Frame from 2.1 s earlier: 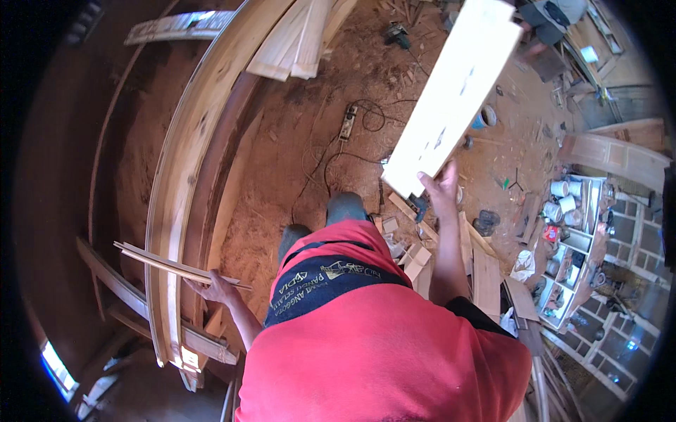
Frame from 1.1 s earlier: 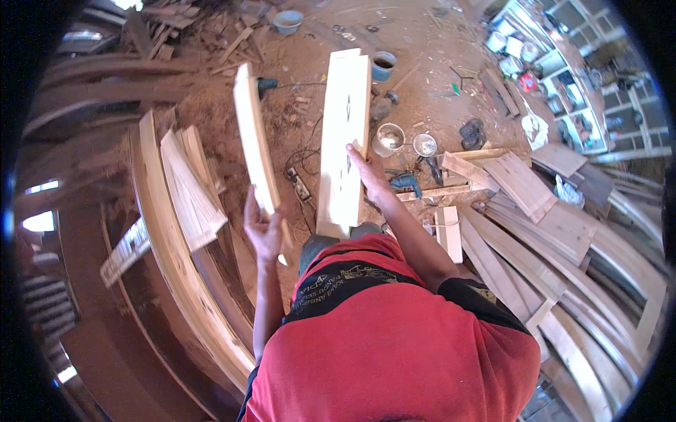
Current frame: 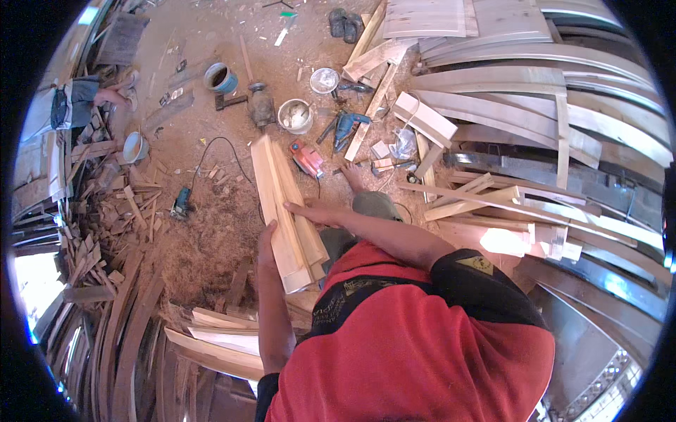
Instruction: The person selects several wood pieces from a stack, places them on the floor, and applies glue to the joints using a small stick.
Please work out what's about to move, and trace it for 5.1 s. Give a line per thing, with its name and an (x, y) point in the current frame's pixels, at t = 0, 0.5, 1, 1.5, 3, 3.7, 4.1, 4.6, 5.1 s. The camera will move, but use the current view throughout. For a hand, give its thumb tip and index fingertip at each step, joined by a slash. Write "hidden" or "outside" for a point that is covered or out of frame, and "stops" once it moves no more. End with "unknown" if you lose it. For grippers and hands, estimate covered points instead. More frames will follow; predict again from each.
pair of stacked pale wooden planks: (294, 211) (309, 245) (287, 196) (281, 184) stops
grooved pale wooden plank with dark streaks: (279, 216) (302, 246) (282, 196) (278, 182) (234, 192) (236, 176) (236, 168) (254, 223) (269, 190)
curved pale wooden plank: (220, 351) (220, 351) (220, 351) (220, 351) (220, 351) (211, 342) (197, 273) (250, 195) (266, 195)
left hand: (274, 221)/(289, 217) (303, 240)/(307, 245) (293, 198)/(283, 201) (288, 188)/(279, 190) (252, 246)/(243, 252) (210, 336)/(204, 353) (183, 284)/(179, 278) (243, 230)/(239, 215) (257, 205)/(254, 190)
right hand: (289, 208)/(296, 214) (373, 223)/(374, 209) (337, 175)/(333, 168) (328, 168)/(320, 158) (252, 193)/(245, 190) (247, 182)/(235, 173) (244, 173)/(234, 166) (260, 186)/(246, 172) (273, 192)/(261, 178)

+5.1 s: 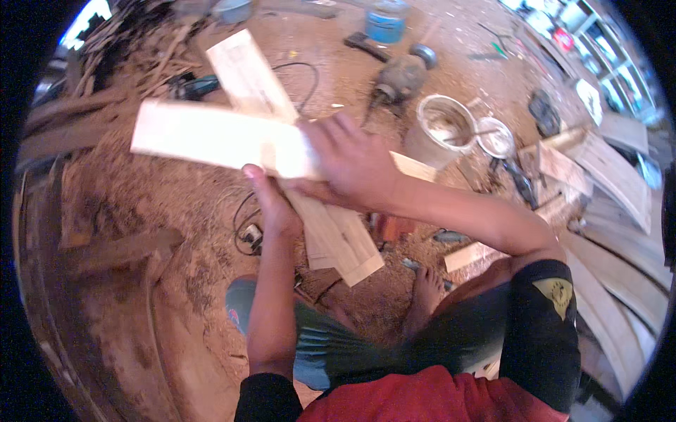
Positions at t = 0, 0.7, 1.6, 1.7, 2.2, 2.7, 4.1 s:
grooved pale wooden plank with dark streaks: (296, 174) (281, 185) (292, 177) (294, 178) (290, 181) (275, 184) (242, 187)
curved pale wooden plank: (277, 148) (279, 167) (285, 155) (286, 155) (278, 152) (256, 161) (217, 173)
thin wooden glue stick: (472, 135) (457, 136) (491, 103) (493, 91) (419, 102) (391, 116) (402, 90)
left hand: (237, 166)/(272, 144) (249, 162)/(267, 153) (258, 151)/(277, 139) (259, 150)/(279, 137) (244, 155)/(266, 140) (228, 165)/(248, 147) (194, 178)/(214, 156)
right hand: (301, 179)/(313, 118) (456, 123)/(456, 123) (497, 110)/(495, 111) (504, 100)/(501, 103) (431, 110)/(428, 104) (406, 127)/(394, 115) (402, 82)/(392, 75)

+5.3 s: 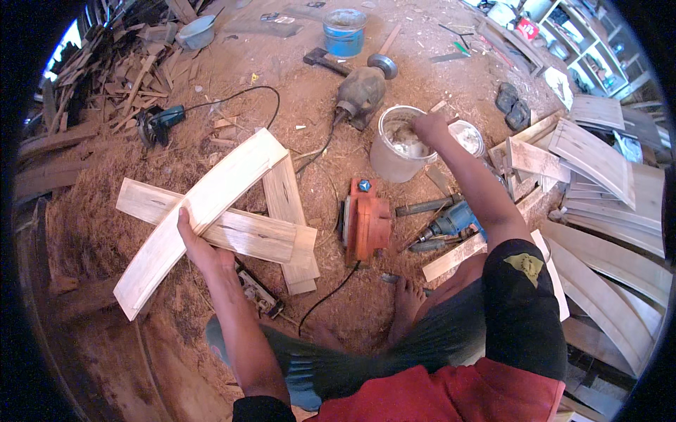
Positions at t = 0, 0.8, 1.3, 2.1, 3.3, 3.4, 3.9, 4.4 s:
grooved pale wooden plank with dark streaks: (217, 224) (241, 209) (223, 209) (207, 219) (178, 239) (167, 237) (171, 159) (263, 163)
curved pale wooden plank: (195, 214) (209, 201) (191, 214) (178, 233) (161, 252) (155, 254) (125, 160) (224, 168)
thin wooden glue stick: (414, 128) (457, 118) (368, 145) (320, 201) (302, 205) (318, 135) (414, 133) (422, 132)
left hand: (180, 210)/(194, 198) (192, 198)/(208, 184) (176, 208)/(192, 189) (163, 225)/(177, 204) (153, 232)/(160, 229) (151, 228)/(152, 230) (184, 193)/(161, 181) (247, 201)/(239, 183)
right hand: (418, 129)/(422, 130) (455, 121)/(453, 126) (383, 144)/(375, 143) (339, 204)/(326, 198) (288, 184)/(282, 178) (318, 136)/(311, 127) (414, 131)/(414, 133) (428, 130)/(433, 128)

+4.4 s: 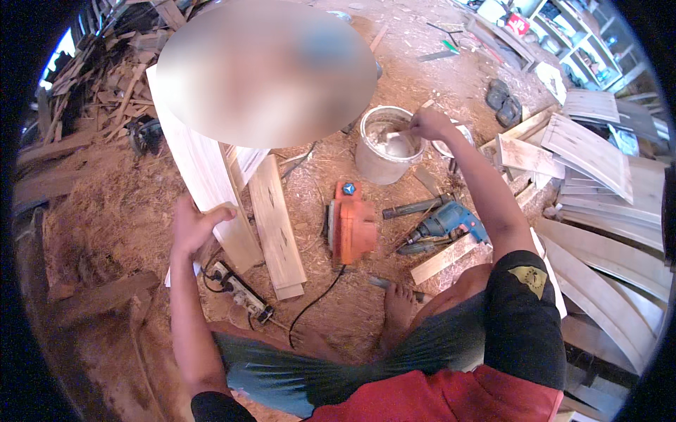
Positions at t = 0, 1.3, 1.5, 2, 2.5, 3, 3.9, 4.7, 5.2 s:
grooved pale wooden plank with dark streaks: (241, 171) (290, 180) (285, 183) (274, 175) (264, 176) (204, 209) (267, 217) (278, 224) (272, 229)
curved pale wooden plank: (204, 177) (246, 180) (240, 181) (232, 179) (228, 178) (211, 179) (272, 189) (286, 196) (283, 200)
thin wooden glue stick: (407, 132) (392, 113) (398, 120) (366, 115) (359, 104) (401, 135) (451, 81) (377, 96) (384, 94)
left hand: (227, 209)/(219, 191) (255, 219)/(245, 182) (248, 222)/(242, 186) (246, 214)/(237, 182) (242, 217)/(233, 181) (206, 229)/(196, 206) (253, 234)/(249, 217) (269, 242)/(264, 220) (264, 242)/(265, 224)
right hand: (413, 130)/(419, 127) (398, 118)/(389, 111) (411, 124)/(399, 117) (371, 127)/(360, 116) (365, 111)/(359, 111) (405, 132)/(407, 133) (458, 83)/(451, 86) (393, 103)/(377, 97) (402, 103)/(391, 95)

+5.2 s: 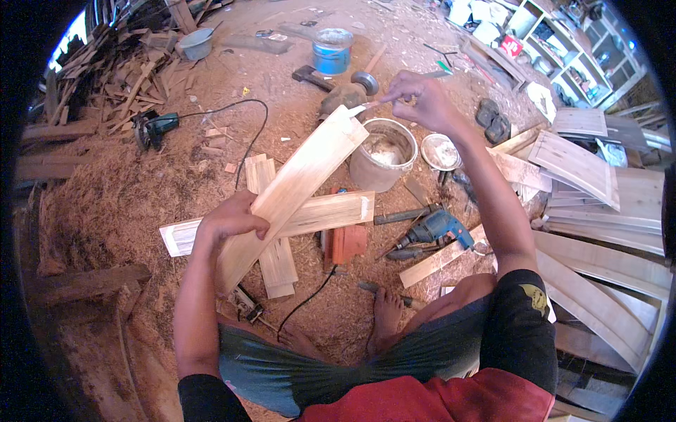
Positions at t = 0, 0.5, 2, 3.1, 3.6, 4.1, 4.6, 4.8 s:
grooved pale wooden plank with dark streaks: (270, 222) (269, 216) (183, 152) (159, 162) (161, 160) (170, 154) (182, 147) (174, 150)
curved pale wooden plank: (283, 195) (282, 191) (230, 156) (201, 158) (202, 168) (212, 159) (233, 150) (225, 153)
thin wooden glue stick: (380, 102) (370, 114) (361, 81) (375, 104) (386, 153) (421, 124) (354, 124) (339, 118)
left hand: (262, 231)/(264, 217) (259, 229)/(255, 214) (192, 184)/(184, 140) (166, 189)/(154, 149) (170, 193)/(158, 152) (176, 182)/(166, 143) (190, 175)/(185, 132) (181, 176)/(177, 134)
right hand: (395, 110)/(386, 103) (382, 118)/(371, 113) (375, 100)/(363, 89) (392, 110)/(384, 106) (389, 148)/(392, 150) (430, 130)/(430, 129) (367, 128)/(364, 121) (355, 123)/(348, 115)

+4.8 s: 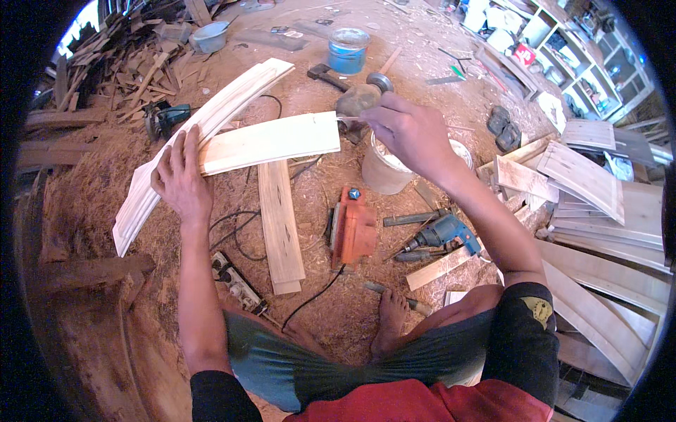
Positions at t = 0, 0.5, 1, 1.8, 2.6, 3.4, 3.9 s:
grooved pale wooden plank with dark streaks: (188, 142) (181, 147) (180, 152) (220, 146) (219, 150) (218, 150) (177, 176)
curved pale wooden plank: (241, 148) (235, 147) (234, 151) (246, 193) (247, 197) (246, 197) (206, 110)
thin wooden glue stick: (359, 119) (345, 115) (345, 136) (363, 101) (356, 117) (357, 124) (410, 90)
left hand: (194, 169)/(193, 126) (193, 175)/(185, 130) (192, 176)/(186, 132) (204, 176)/(207, 149) (206, 177)/(212, 150) (208, 181)/(212, 152) (197, 176)/(172, 141)
right hand: (375, 125)/(368, 117) (364, 125)/(361, 119) (359, 144)/(357, 137) (372, 107)/(369, 104) (365, 126)/(358, 117) (369, 132)/(364, 127) (415, 101)/(410, 95)

